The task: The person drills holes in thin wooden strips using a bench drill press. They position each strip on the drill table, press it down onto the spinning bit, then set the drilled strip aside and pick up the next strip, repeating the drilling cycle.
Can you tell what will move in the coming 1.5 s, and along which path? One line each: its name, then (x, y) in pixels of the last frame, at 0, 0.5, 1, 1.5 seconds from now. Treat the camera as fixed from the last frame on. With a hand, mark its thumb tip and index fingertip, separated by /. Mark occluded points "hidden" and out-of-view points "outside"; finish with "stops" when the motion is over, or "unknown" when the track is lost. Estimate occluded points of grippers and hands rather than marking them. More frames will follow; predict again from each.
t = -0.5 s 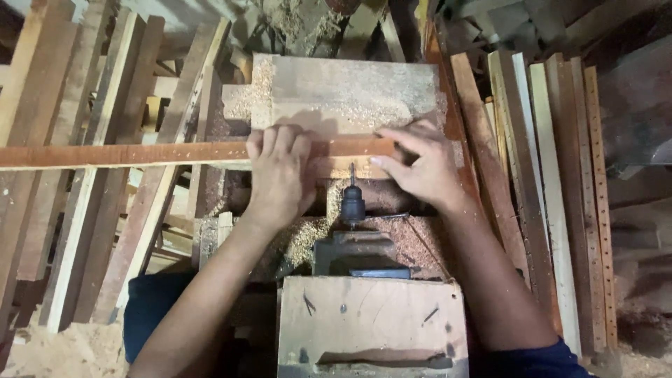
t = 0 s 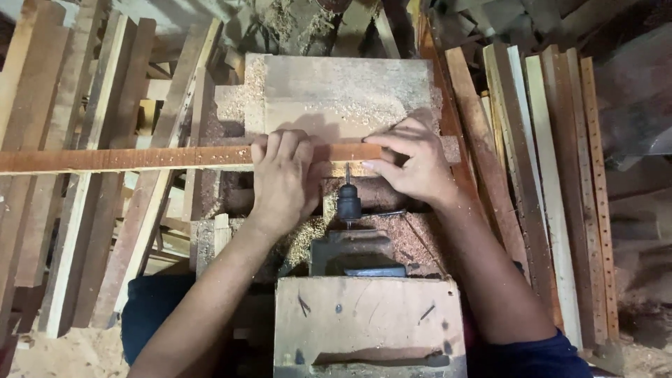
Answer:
left hand: (321, 169)/(315, 150) (308, 182)/(306, 151) (321, 169)/(316, 149) (324, 173)/(322, 154)

